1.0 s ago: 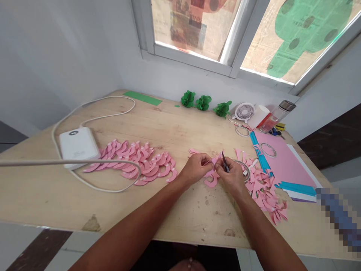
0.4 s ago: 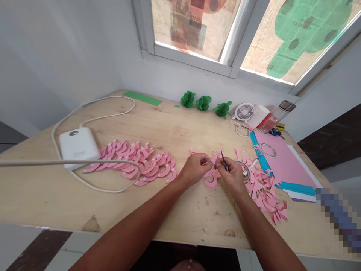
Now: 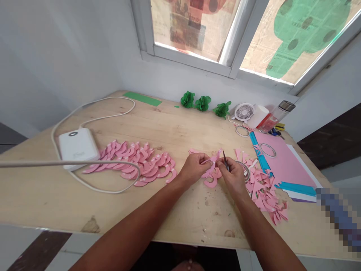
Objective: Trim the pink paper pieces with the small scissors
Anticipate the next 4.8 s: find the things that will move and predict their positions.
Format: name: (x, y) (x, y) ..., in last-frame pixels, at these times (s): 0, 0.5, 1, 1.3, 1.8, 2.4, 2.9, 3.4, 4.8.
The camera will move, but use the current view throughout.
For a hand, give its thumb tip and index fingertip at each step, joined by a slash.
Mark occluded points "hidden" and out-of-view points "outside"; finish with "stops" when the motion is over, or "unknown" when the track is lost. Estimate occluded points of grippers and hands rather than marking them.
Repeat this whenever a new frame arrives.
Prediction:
left hand: (214, 164)/(210, 167) (217, 162)/(214, 164) (217, 163)/(214, 166) (218, 164)/(215, 166) (217, 164)/(215, 167) (216, 164)/(214, 167) (215, 164)/(214, 166) (216, 165)/(214, 167) (217, 164)/(217, 164)

